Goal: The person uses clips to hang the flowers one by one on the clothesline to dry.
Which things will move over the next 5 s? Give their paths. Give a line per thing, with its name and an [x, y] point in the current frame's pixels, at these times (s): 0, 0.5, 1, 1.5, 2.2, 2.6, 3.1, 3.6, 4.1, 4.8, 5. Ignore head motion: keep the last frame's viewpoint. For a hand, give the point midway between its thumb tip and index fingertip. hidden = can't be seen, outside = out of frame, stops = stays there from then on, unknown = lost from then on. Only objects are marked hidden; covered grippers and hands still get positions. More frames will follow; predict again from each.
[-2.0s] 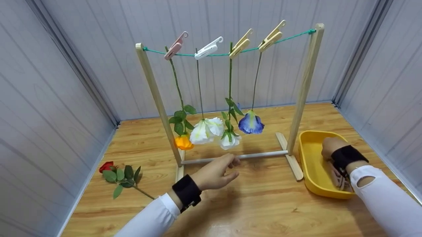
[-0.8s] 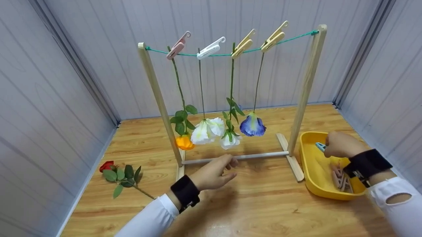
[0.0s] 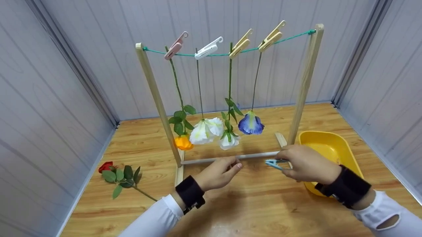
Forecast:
light blue clothespin: [274, 164] [254, 168] [247, 165] [246, 168] [256, 160] [258, 163] [258, 164] [259, 163] [259, 163] [261, 161] [262, 160]
red rose with leafy stem: [123, 179] [123, 179] [123, 179] [123, 179] [123, 179] [123, 179] [123, 179] [123, 176] [124, 176] [129, 181] [133, 180]
left hand: [239, 167] [244, 169] [240, 166] [239, 167] [207, 170] [175, 178] [148, 191] [146, 193] [150, 190] [162, 184] [166, 185]
right hand: [277, 165] [255, 168] [250, 166] [250, 168] [258, 163] [263, 166] [264, 167] [264, 168] [263, 167] [264, 164] [265, 163]

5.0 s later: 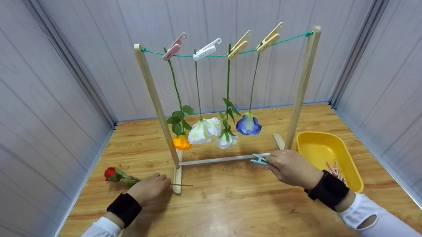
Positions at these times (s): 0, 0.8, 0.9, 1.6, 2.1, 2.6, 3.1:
light blue clothespin: [260, 160] [269, 139] [271, 137] [289, 103] [297, 72] [302, 44] [303, 31]
red rose with leafy stem: [131, 180] [202, 172] [210, 168] [243, 149] [262, 133] [272, 121] [277, 112]
left hand: [164, 186] [215, 167] [222, 162] [249, 124] [269, 100] [279, 85] [281, 76]
right hand: [263, 163] [274, 144] [276, 142] [293, 107] [302, 77] [311, 49] [312, 31]

